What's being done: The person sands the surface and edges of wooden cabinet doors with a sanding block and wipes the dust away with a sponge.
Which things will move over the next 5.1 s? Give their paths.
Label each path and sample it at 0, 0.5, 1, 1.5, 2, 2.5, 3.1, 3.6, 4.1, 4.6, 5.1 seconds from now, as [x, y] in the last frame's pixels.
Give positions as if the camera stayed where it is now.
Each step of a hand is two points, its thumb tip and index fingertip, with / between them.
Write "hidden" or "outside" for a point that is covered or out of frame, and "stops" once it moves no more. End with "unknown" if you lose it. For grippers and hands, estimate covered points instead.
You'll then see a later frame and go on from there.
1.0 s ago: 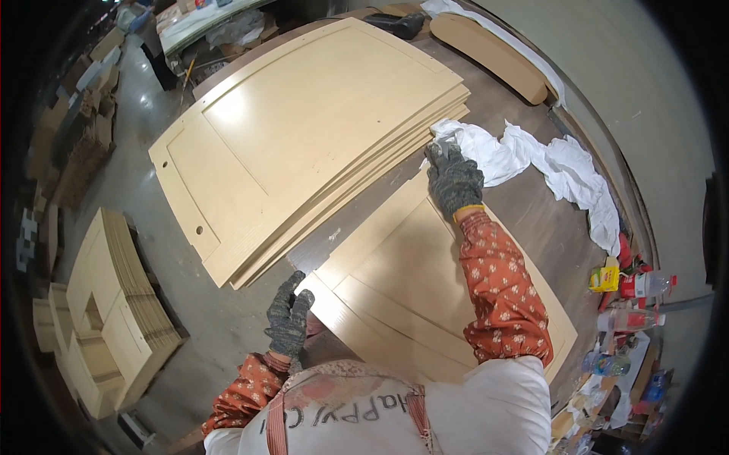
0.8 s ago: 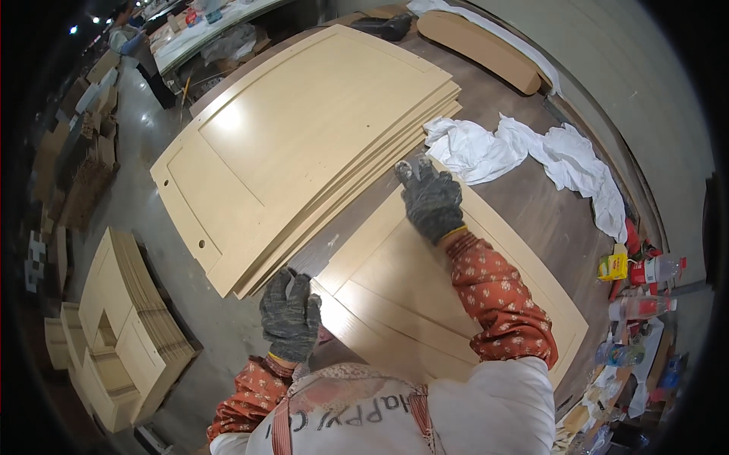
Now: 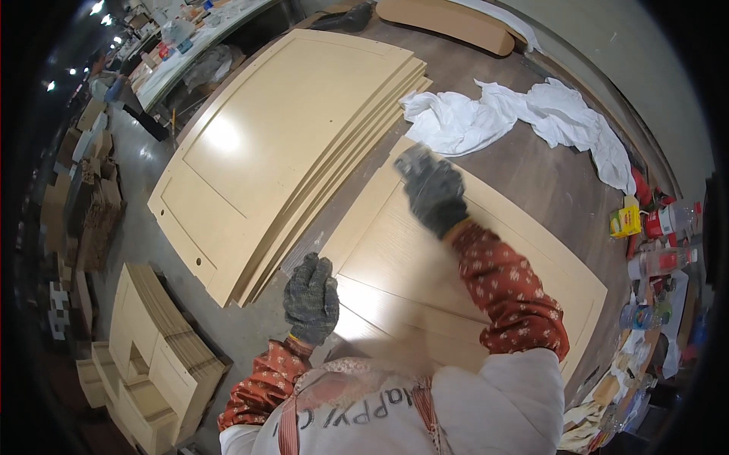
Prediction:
gray sanding block: [412, 163] [384, 182] [536, 208] [526, 211] [604, 307] [600, 300] [545, 248] [529, 234] [579, 360] [564, 361] [376, 321]
left hand: [330, 282]/[327, 263] [324, 281]/[322, 260] [316, 278]/[316, 260] [315, 276]/[313, 259] [320, 276]/[318, 259] [316, 273]/[308, 263] [375, 315]/[374, 303] [354, 313]/[354, 293] [455, 334]/[469, 304] [425, 348]/[438, 334] [348, 341]/[347, 322]
right hand: [410, 185]/[400, 161] [381, 199]/[372, 173] [507, 216]/[513, 194] [497, 215]/[501, 195] [592, 308]/[602, 300] [571, 304]/[581, 284] [520, 250]/[516, 230] [516, 236]/[510, 215] [574, 363]/[588, 349] [545, 366]/[556, 351] [360, 314]/[347, 293]

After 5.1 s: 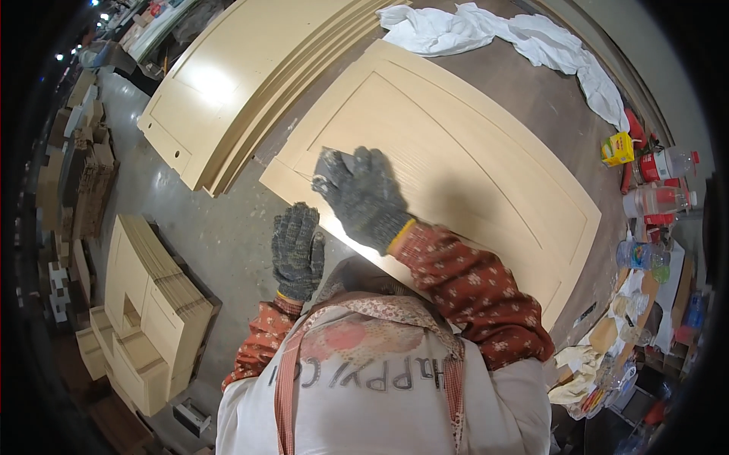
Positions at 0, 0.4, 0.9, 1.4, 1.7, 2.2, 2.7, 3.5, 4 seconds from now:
gray sanding block: [329, 171] [469, 207] [627, 313] [627, 313] [627, 313] hidden hidden hidden hidden
yellow sponge: [603, 333] [603, 333] [607, 334] [612, 335] [601, 318] [404, 279] [296, 231] [292, 117] [312, 124]
left hand: [315, 235]/[314, 212] [316, 220]/[321, 201] [423, 233]/[445, 212] [415, 249]/[426, 229] [438, 275]/[455, 259] [393, 276]/[404, 239] [327, 265]/[344, 258] [303, 192]/[314, 196] [299, 206]/[308, 200]
right hand: [326, 198]/[313, 176] [427, 224]/[421, 199] [600, 316]/[619, 306] [600, 333]/[623, 331] [610, 331]/[609, 313] [401, 312]/[446, 257] [309, 248]/[338, 204] [306, 132]/[317, 90] [331, 139]/[329, 93]

